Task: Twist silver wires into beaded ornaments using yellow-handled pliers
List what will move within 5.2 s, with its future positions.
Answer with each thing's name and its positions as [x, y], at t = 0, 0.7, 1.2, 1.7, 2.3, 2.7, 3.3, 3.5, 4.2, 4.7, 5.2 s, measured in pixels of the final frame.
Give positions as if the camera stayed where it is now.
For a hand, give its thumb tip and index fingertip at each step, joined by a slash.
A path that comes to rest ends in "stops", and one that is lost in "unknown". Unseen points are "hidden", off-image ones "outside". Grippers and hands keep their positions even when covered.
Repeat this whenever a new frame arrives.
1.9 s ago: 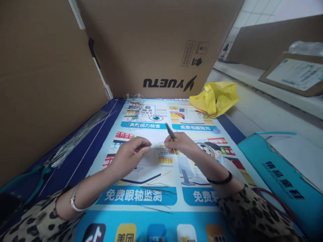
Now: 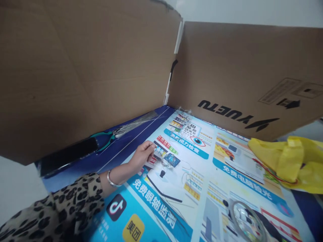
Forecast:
yellow-handled pliers: hidden [232, 205] [221, 207] [221, 204] [206, 208] [184, 207] [190, 215] [204, 208] [209, 203] [209, 204] [213, 195]
silver wire ornament: [158, 157] [163, 161] [168, 165] stops
bunch of short wire pieces: [160, 212] [160, 212] [160, 212] [160, 212] [168, 219] [164, 207] [171, 220] [171, 222] [167, 216] stops
single silver wire: hidden hidden hidden hidden hidden hidden hidden hidden hidden [166, 134] [192, 155]
left hand: [156, 145]/[154, 150] [153, 147]/[148, 157] [154, 149]/[149, 159] [165, 183]/[163, 183] [168, 221]/[181, 210] [170, 215]/[179, 212] [169, 218]/[168, 221] [169, 222]/[172, 219] [159, 138]/[159, 137] [162, 132]/[161, 133] [185, 151]/[182, 153]

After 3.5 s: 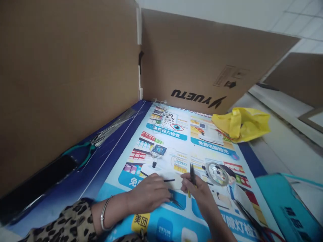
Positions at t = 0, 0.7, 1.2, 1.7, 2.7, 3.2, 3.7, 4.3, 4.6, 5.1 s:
yellow-handled pliers: [192, 178] [194, 173] [195, 174] [196, 167] [196, 139] [193, 139] [196, 148] [188, 146] [171, 138] [170, 141]
single silver wire: hidden hidden [149, 129] [176, 143] [181, 139] [179, 140] [182, 146] [176, 145] [160, 141] [161, 148]
left hand: [169, 200]/[171, 197] [144, 134]/[144, 133] [146, 128]/[145, 130] [170, 141]/[168, 143] [179, 139]/[176, 143] [177, 140]/[174, 143] [146, 136]/[147, 139] [150, 145]/[153, 144] [151, 144]/[152, 145] [153, 145]/[153, 147]
right hand: [184, 179]/[182, 178] [187, 173]/[184, 174] [188, 172]/[184, 174] [185, 164]/[183, 161] [185, 139]/[184, 142] [182, 138]/[182, 141] [187, 146]/[187, 148] [181, 146]/[181, 147] [164, 141]/[165, 143] [163, 144]/[163, 146]

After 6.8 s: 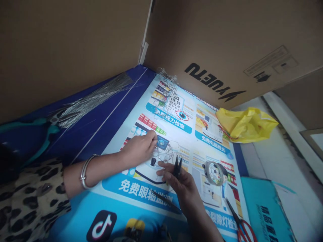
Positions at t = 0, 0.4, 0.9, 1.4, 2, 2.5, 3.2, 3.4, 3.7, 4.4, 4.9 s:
yellow-handled pliers: [176, 171] [176, 170] [175, 171] [175, 171] [183, 177] [196, 148] [187, 148] [188, 149] [184, 151] [175, 160] [183, 150]
silver wire ornament: [163, 154] [164, 154] [164, 155] [165, 156] [165, 158] [169, 156] [172, 156] stops
left hand: [154, 141]/[154, 143] [155, 142]/[154, 144] [159, 145]/[156, 144] [159, 149]/[157, 147] [157, 147]/[158, 150] [167, 144]/[164, 152] [172, 143]/[165, 152] stops
right hand: [166, 173]/[160, 171] [167, 172]/[160, 170] [166, 173]/[161, 175] [166, 172]/[159, 169] [175, 183]/[170, 186] [187, 147]/[184, 149] [183, 146]/[178, 144] [183, 146]/[178, 144] [183, 147]/[176, 145] [180, 153]/[175, 151] [185, 150]/[179, 148]

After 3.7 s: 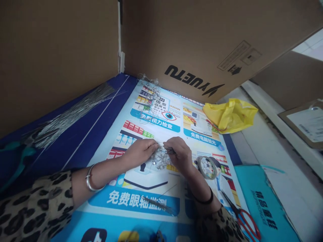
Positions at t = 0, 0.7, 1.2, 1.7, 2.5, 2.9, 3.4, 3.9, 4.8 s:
yellow-handled pliers: [171, 151] [163, 161] [170, 150] [173, 145] [169, 144] [167, 143] [180, 133] [185, 140] [168, 153]
left hand: [159, 145]/[153, 154] [158, 146]/[154, 154] [157, 146]/[154, 154] [160, 153]/[157, 155] [156, 153]/[157, 156] [159, 148]/[158, 150] [157, 146]/[155, 150] stops
right hand: [169, 147]/[162, 146] [167, 154]/[162, 153] [171, 149]/[165, 149] [166, 146]/[166, 148] [164, 145]/[163, 146] [161, 145]/[162, 146] [176, 135]/[172, 134] [180, 139]/[178, 139] [168, 157]/[174, 154]

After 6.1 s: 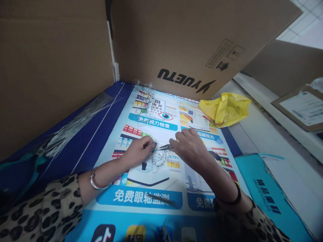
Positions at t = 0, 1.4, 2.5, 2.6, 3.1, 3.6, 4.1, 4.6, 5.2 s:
yellow-handled pliers: [169, 147] [167, 148] [174, 144] [172, 143] [165, 149] [164, 150] [168, 149] [166, 150] [165, 150]

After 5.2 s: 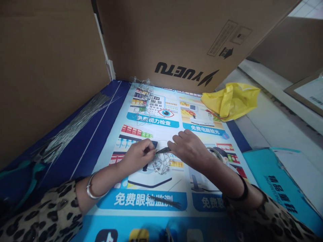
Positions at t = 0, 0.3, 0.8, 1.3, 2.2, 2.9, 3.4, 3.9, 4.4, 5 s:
yellow-handled pliers: [166, 150] [168, 151] [170, 156] [170, 156] [167, 157] [167, 158] [167, 158] [167, 159] [171, 158] [170, 156]
silver wire ornament: [161, 163] [160, 162] [160, 165] [159, 166] [156, 172] [156, 172] [157, 171] [158, 170] [157, 170] [158, 167]
left hand: [153, 151]/[152, 154] [155, 151]/[156, 152] [152, 155]/[155, 152] [159, 153]/[161, 154] [152, 155]/[153, 160] [152, 158]/[151, 161] [152, 159]/[152, 163] [152, 160]/[153, 164] [151, 159]/[152, 162] [153, 157]/[155, 161]
right hand: [173, 146]/[175, 150] [171, 152]/[176, 152] [170, 158]/[173, 153] [171, 158]/[173, 154] [171, 155]/[176, 154] [173, 151]/[176, 155] [176, 152]/[177, 157] [176, 152]/[177, 158] [178, 153]/[180, 157] [180, 151]/[181, 155]

